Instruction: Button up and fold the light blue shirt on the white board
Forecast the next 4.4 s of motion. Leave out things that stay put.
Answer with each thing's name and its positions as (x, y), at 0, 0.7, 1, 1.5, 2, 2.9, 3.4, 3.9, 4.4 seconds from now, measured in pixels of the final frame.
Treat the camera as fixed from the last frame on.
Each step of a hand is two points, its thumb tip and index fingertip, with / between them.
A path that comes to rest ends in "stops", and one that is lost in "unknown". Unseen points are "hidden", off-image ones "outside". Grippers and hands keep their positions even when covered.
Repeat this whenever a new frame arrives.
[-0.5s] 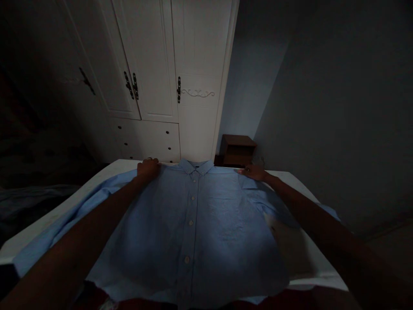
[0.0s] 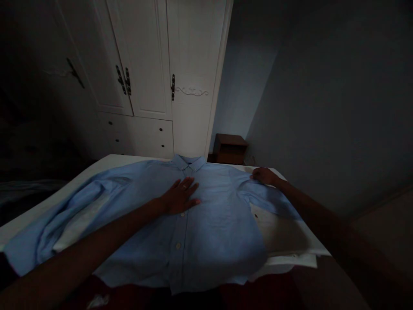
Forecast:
light blue button-up shirt: (184, 209) (185, 213) (185, 213) (188, 210) (189, 211) (187, 213) (184, 212) (185, 211) (183, 223)
left hand: (199, 201)/(198, 184) (176, 189)/(168, 180) (158, 199)/(149, 187) (159, 200)/(150, 186) (158, 200)/(147, 187) (159, 200)/(148, 186) (158, 200)/(148, 186) (157, 200)/(149, 186) (162, 221)/(164, 200)
right hand: (250, 177)/(253, 181) (205, 180)/(196, 175) (170, 167)/(166, 162) (166, 163)/(166, 164) (165, 162)/(168, 161) (163, 160)/(162, 161) (193, 190)/(189, 187) (245, 230)/(240, 209) (241, 234)/(243, 208)

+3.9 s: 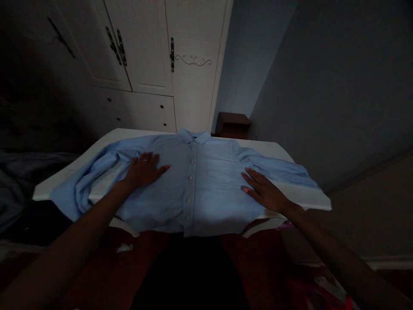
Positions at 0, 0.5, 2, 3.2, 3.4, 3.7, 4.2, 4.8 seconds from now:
left hand: (166, 167)/(158, 156) (174, 178)/(173, 165) (216, 178)/(214, 165) (216, 177)/(214, 165) (217, 177)/(214, 165) (217, 177)/(214, 165) (216, 177)/(214, 165) (238, 163)/(227, 161)
right hand: (245, 190)/(241, 175) (241, 192)/(244, 172) (308, 177)/(301, 167) (274, 157)/(270, 155) (259, 175)/(257, 171) (270, 177)/(272, 176) (382, 82)/(382, 91) outside/(412, 139)

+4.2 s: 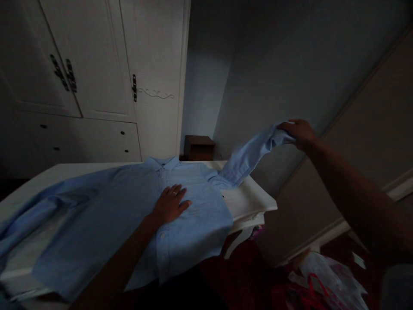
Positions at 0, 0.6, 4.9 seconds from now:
left hand: (189, 203)/(186, 191) (207, 185)/(197, 185) unknown
right hand: (277, 125)/(279, 129) (307, 158)/(301, 154) (196, 173)/(194, 168)

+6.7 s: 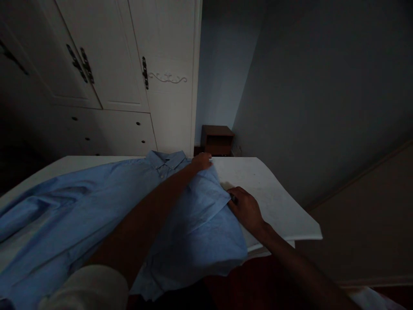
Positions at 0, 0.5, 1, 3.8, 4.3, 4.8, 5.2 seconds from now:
light blue button-up shirt: (161, 215) (161, 217) (157, 220) (155, 221) (160, 219) stops
left hand: (212, 164)/(211, 160) (212, 164)/(209, 162) (176, 162)/(173, 158) unknown
right hand: (228, 198)/(224, 196) (235, 207)/(229, 205) (229, 208)/(225, 210) (233, 200)/(227, 200) (195, 172)/(198, 164) stops

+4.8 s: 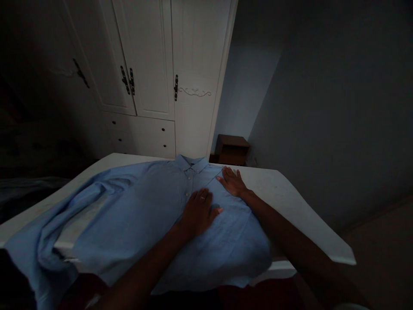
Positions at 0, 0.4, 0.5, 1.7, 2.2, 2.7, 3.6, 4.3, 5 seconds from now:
light blue button-up shirt: (185, 215) (185, 215) (184, 217) (183, 223) (184, 219) (182, 219) (184, 224) (190, 223) (190, 229)
left hand: (221, 210)/(214, 195) (210, 201)/(210, 199) (194, 205)/(197, 200) (138, 295)/(144, 300) (147, 290)/(155, 284) (150, 291)/(155, 276) (153, 295)/(147, 280) (32, 235)/(27, 240) (30, 251)/(19, 254)
right hand: (217, 178)/(221, 169) (218, 178)/(221, 170) (218, 179)/(221, 170) (236, 177)/(235, 177) (242, 182)/(238, 179) (250, 210)/(245, 207) (249, 207)/(241, 198) unknown

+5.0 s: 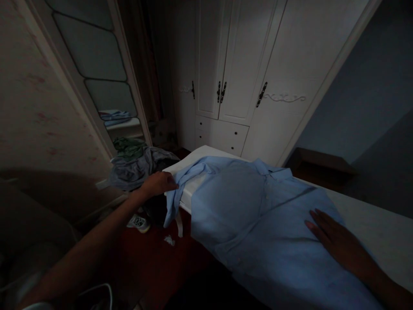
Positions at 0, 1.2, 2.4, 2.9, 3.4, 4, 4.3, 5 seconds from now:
light blue button-up shirt: (265, 226) (277, 227) (263, 221) (263, 216) (261, 214) (253, 217) (252, 215) (254, 210)
left hand: (176, 185)/(171, 184) (258, 123)/(257, 125) (210, 172)/(209, 170) (208, 174)/(212, 171) (207, 172)/(211, 174) (212, 176)/(216, 172) (209, 175)/(214, 172) (205, 175)/(213, 173)
right hand: (312, 231)/(304, 219) (278, 217)/(282, 183) (362, 307)/(344, 287) outside outside (227, 157)/(234, 155) (221, 160)/(229, 156) (233, 161)/(232, 156)

